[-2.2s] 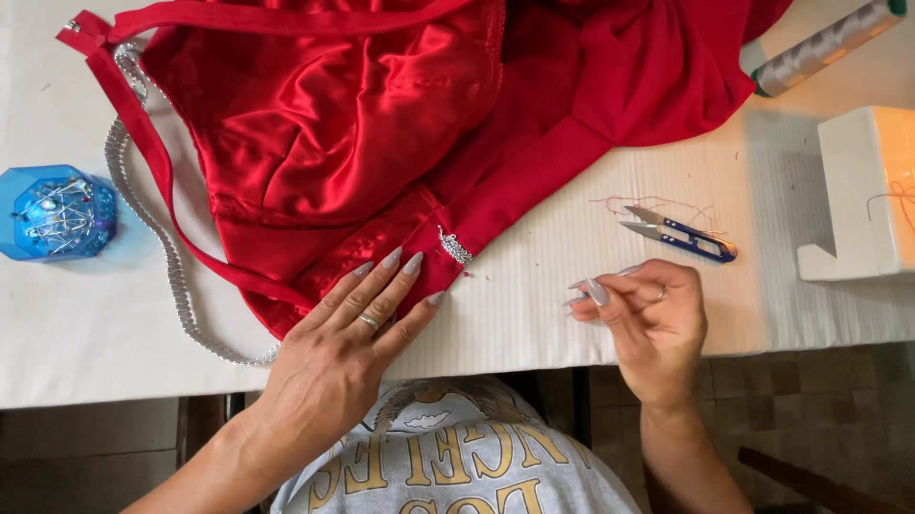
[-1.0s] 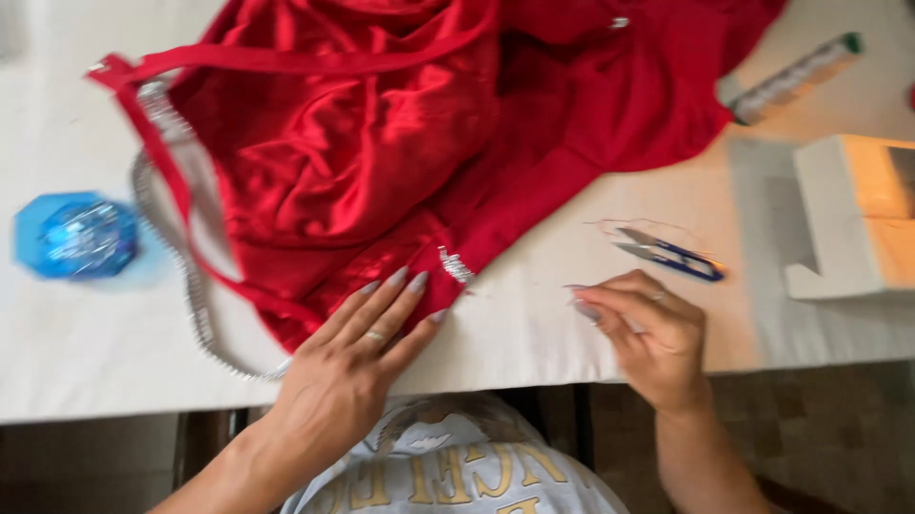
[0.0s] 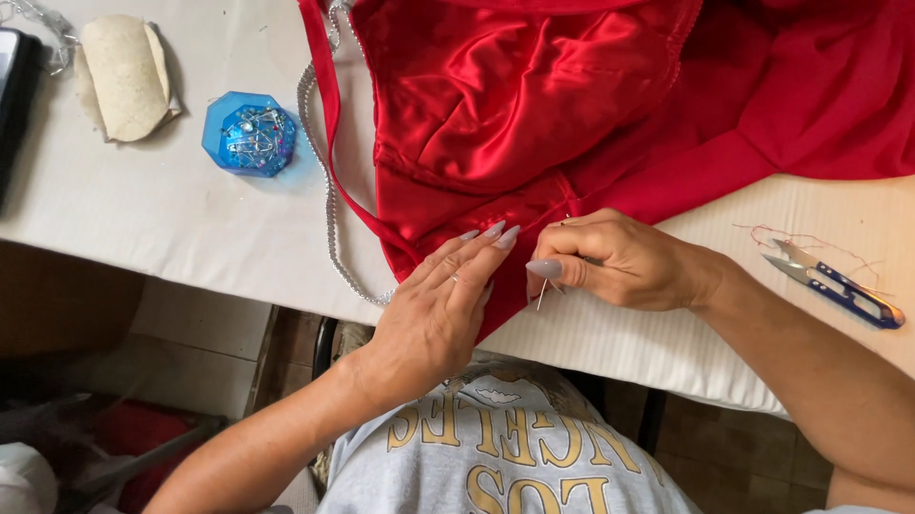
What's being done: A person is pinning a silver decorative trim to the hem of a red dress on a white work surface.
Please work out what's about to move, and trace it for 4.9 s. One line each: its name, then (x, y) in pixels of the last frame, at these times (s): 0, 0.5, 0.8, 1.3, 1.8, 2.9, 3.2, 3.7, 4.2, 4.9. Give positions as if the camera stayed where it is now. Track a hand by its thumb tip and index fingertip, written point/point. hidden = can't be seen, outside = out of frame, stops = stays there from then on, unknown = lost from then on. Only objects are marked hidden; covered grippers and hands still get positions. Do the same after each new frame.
red satin dress: (593, 100) (592, 112) (594, 116) (608, 111) (605, 107) (575, 113) (573, 113) (574, 113) (569, 113) (567, 111)
silver straight pin: (542, 293) (542, 293) (542, 297) (547, 295) (545, 288) (486, 288) (485, 294) (490, 291) (479, 285) (480, 289)
left hand: (475, 278)/(506, 237) (421, 301)/(462, 276) (468, 358)/(493, 339) (489, 325)/(506, 312) (470, 339)/(492, 317) (468, 329)/(481, 310) (463, 330)/(479, 311) (455, 327)/(479, 307) stops
right hand: (540, 271)/(539, 292) (534, 280)/(509, 286) (532, 282)/(518, 292) (532, 279)/(548, 299) (530, 273)/(544, 293) (499, 279)/(503, 288) (493, 291)/(490, 288) (501, 288)/(499, 280) (499, 281)/(481, 279) (502, 289)/(489, 284)

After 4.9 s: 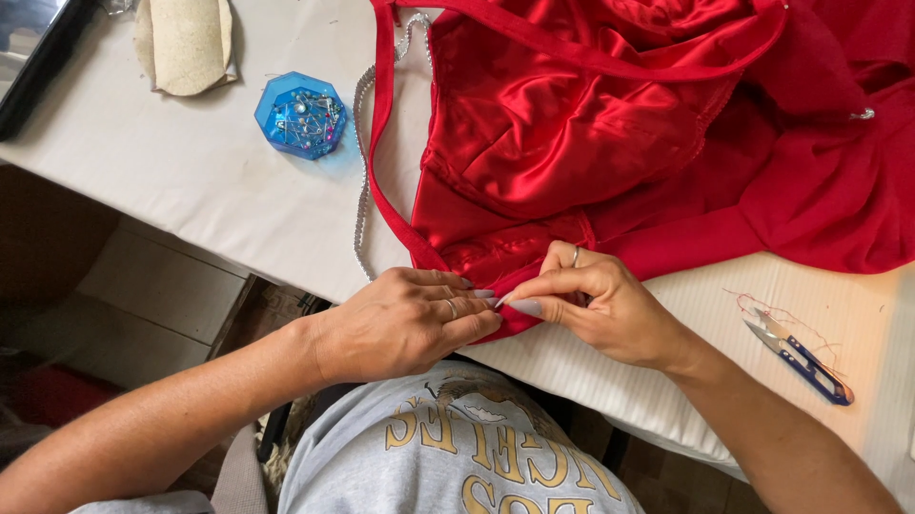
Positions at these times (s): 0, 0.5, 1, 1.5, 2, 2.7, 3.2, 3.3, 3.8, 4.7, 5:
silver straight pin: (500, 303) (501, 299) (502, 307) (515, 327) (510, 313) (514, 327) (513, 325) (513, 325) (512, 322) (505, 324) (505, 335)
right hand: (522, 306)/(510, 300) (514, 301)/(506, 299) (513, 309)/(513, 305) (524, 333)/(525, 318) (522, 303)/(516, 306) (515, 355)/(536, 325) (509, 347)/(533, 311) (506, 342)/(541, 319) (510, 338)/(531, 343) (500, 340)/(537, 341) (512, 364)/(545, 335)

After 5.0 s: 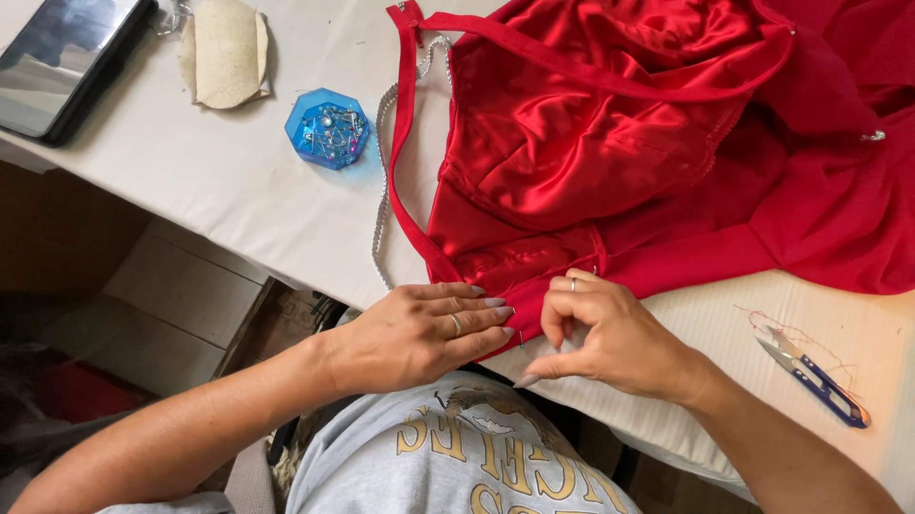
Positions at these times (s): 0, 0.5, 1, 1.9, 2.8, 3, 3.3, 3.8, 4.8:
red satin dress: (631, 171) (629, 170) (634, 155) stops
silver straight pin: hidden hidden hidden hidden hidden hidden hidden (337, 136) (293, 121)
left hand: (486, 346)/(507, 336) (495, 363)/(509, 349) (481, 388)/(506, 350) (458, 370)/(495, 350) (356, 190)/(298, 75) (357, 201)/(296, 80) (352, 202)/(290, 76) (351, 203)/(294, 79) (311, 140)/(309, 125)
right hand: (523, 373)/(556, 345) (524, 351)/(529, 311) (520, 355)/(527, 315) (337, 117)/(339, 109) (348, 128)/(343, 128) (362, 148)/(361, 143) (359, 155)/(358, 151) (353, 135)/(349, 137) (309, 120)/(289, 101)

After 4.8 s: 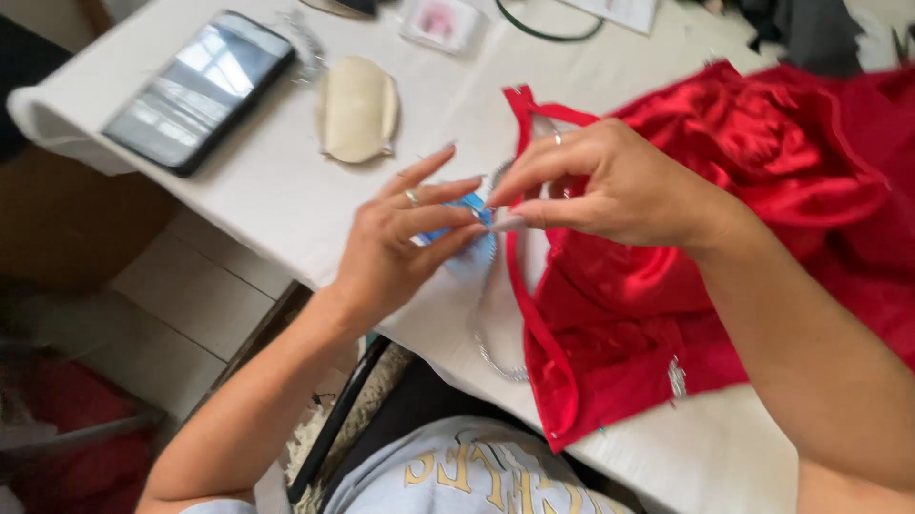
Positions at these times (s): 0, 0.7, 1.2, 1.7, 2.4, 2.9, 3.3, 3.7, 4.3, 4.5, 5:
red satin dress: (708, 250) (708, 250) (708, 250) (708, 250) (698, 274) (699, 274) (696, 274) (697, 275) (702, 272) stops
silver straight pin: (489, 226) (788, 384) (710, 400) (697, 400) (688, 397) (686, 391) (679, 396) (685, 406) (685, 407) (686, 422) (690, 414)
left hand: (479, 232)/(480, 220) (705, 496)/(730, 388) (633, 481)/(674, 425) (620, 443)/(666, 421) (666, 441)/(674, 423) (664, 431)/(666, 416) stops
right hand: (506, 228)/(488, 207) (803, 390)/(805, 379) (714, 401)/(706, 399) (701, 406)/(696, 394) (694, 397)/(683, 394) (692, 389)/(681, 388) (684, 396)/(680, 394) (687, 412)/(683, 402) (689, 411)/(682, 402) (687, 429)/(688, 420) (694, 416)/(689, 402)

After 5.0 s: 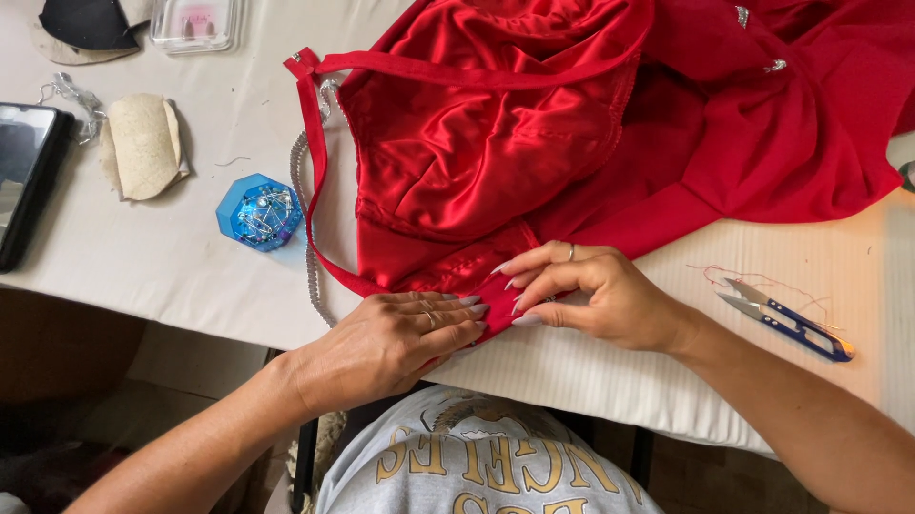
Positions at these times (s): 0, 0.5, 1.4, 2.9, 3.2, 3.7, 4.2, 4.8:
silver straight pin: (512, 318) (512, 322) (512, 319) (504, 334) (504, 328) (516, 337) stops
left hand: (463, 347)/(484, 330) (460, 347)/(481, 332) (461, 348)/(485, 332) (461, 348)/(482, 334) (461, 352)/(482, 335) (462, 405)/(476, 349) (422, 389)/(440, 368) (417, 386)/(426, 384)
right hand: (522, 318)/(516, 305) (529, 332)/(521, 324) (531, 324)/(521, 318) (509, 340)/(506, 332) (504, 331)/(504, 319) (529, 328)/(516, 310) (517, 343)/(493, 319) (485, 446)/(476, 334)

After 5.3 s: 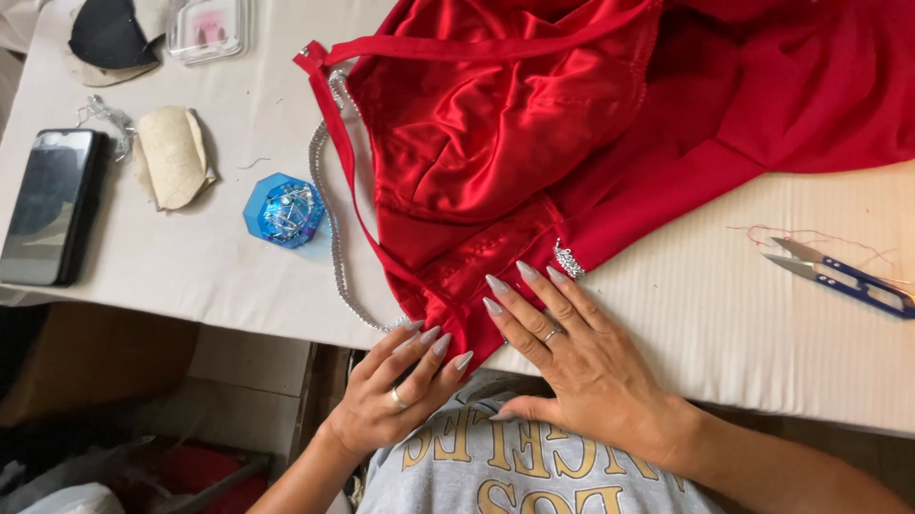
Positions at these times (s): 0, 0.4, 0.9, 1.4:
left hand: (465, 371)/(462, 360) (461, 393)/(398, 360) (478, 388)/(467, 359) (503, 416)/(487, 373)
right hand: (494, 414)/(486, 304) (494, 416)/(486, 307) (471, 423)/(468, 316) (580, 308)/(572, 242)

